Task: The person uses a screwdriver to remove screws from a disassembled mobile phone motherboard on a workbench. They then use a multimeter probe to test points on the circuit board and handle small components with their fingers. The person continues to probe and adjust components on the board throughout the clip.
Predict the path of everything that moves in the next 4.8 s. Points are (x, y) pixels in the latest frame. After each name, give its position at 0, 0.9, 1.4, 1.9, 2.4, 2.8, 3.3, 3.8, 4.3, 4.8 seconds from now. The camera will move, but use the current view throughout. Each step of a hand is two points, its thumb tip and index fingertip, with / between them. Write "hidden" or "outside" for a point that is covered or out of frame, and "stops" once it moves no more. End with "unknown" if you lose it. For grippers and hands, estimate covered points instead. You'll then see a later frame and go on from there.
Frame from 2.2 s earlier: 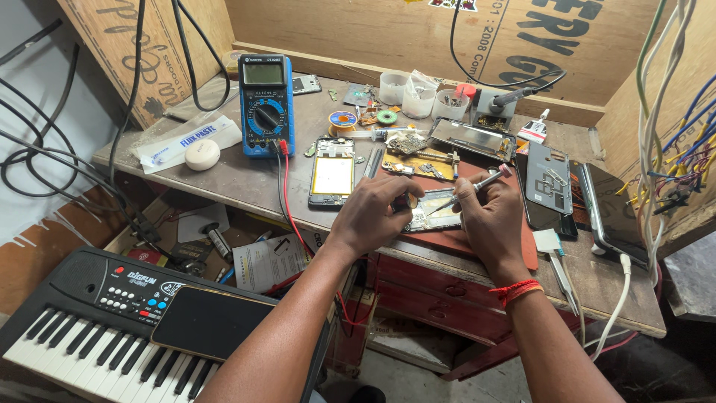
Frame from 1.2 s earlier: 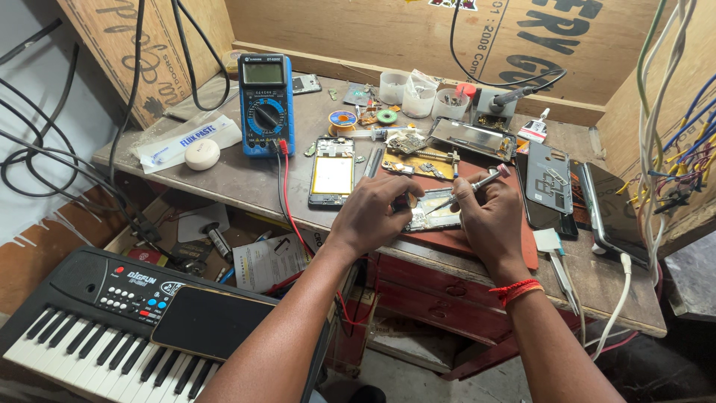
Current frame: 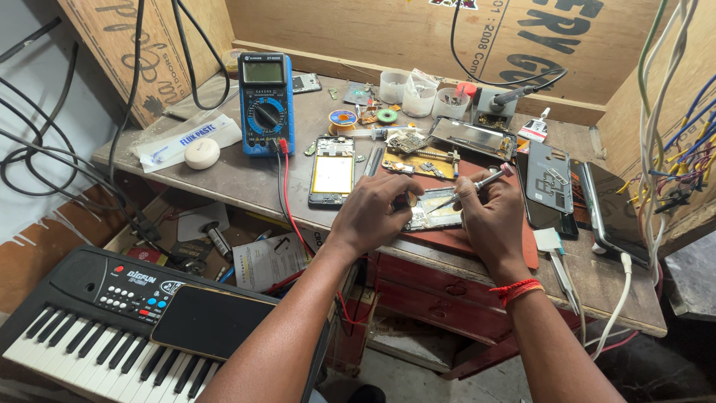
silver precision screwdriver with pink cap: (473, 187) (474, 187) (473, 186) (463, 185) (459, 195) stops
small dark cylinder with copper-coloured end: (401, 201) (400, 201) (391, 190) (378, 191) (377, 194) (377, 191) (378, 190) (381, 193) stops
left hand: (407, 209)/(417, 195) (406, 207)/(416, 193) (398, 196)/(405, 180) (385, 201)/(394, 184) (385, 203)/(395, 185) (384, 201)/(391, 183) (386, 200)/(391, 181) (388, 201)/(394, 184) stops
right hand: (461, 178)/(457, 195) (461, 178)/(459, 192) (460, 178)/(458, 192) (450, 184)/(448, 183) (443, 194)/(437, 189) (443, 194)/(440, 195) (443, 196)/(439, 197) stops

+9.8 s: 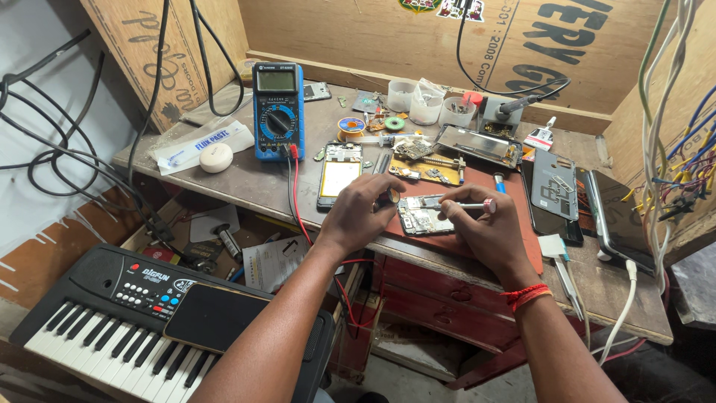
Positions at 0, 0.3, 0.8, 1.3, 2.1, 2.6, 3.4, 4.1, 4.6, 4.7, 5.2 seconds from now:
silver precision screwdriver with pink cap: (460, 206) (455, 205) (454, 207) (455, 204) (468, 192) (473, 191) (462, 194) stops
right hand: (445, 205)/(441, 203) (443, 206)/(438, 201) (441, 208)/(437, 202) (443, 205)/(437, 199) (460, 191)/(450, 195) (466, 185)/(456, 198) (447, 200)/(443, 199) stops

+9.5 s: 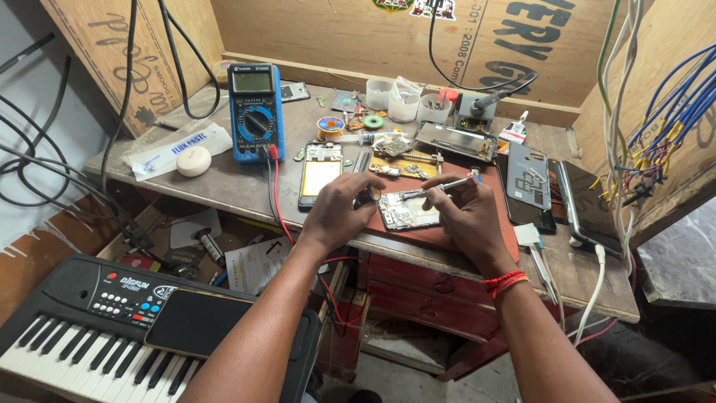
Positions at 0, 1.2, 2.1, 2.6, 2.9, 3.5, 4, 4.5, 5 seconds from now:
silver precision screwdriver with pink cap: (442, 187) (446, 181) (435, 190) (430, 193) (429, 194) stops
right hand: (431, 192)/(425, 189) (441, 178)/(430, 181) (425, 194)/(418, 185) (420, 201)/(414, 193) (419, 202)/(414, 193) stops

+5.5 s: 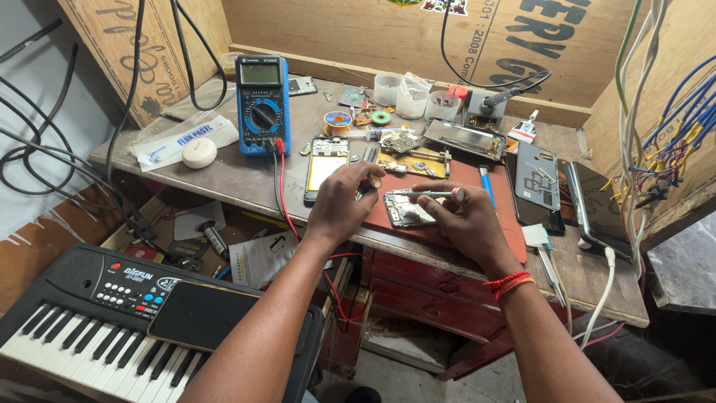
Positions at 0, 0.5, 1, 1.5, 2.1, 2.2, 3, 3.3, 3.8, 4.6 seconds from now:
silver precision screwdriver with pink cap: (432, 194) (433, 194) (431, 194) (433, 193) (451, 188) (450, 189) (440, 200) (436, 202) (443, 199) (442, 198)
small dark cylinder with copper-coloured end: (369, 184) (369, 183) (369, 183) (369, 183) (371, 186) (373, 189) (374, 190) (373, 190) (372, 189) (353, 162)
left hand: (375, 189)/(379, 174) (374, 189)/(379, 174) (374, 190)/(379, 174) (374, 188)/(379, 174) (381, 193)/(384, 175) (381, 196)/(386, 178) (380, 198)/(385, 179) (380, 197)/(383, 178) (380, 197)/(384, 179) (360, 166)/(354, 148)
right hand: (422, 202)/(416, 191) (423, 201)/(417, 190) (423, 202)/(417, 189) (424, 201)/(418, 190) (437, 186)/(437, 187) (436, 189)/(435, 188) (428, 203)/(420, 195) (427, 206)/(417, 197) (429, 198)/(422, 193) (428, 196)/(423, 190)

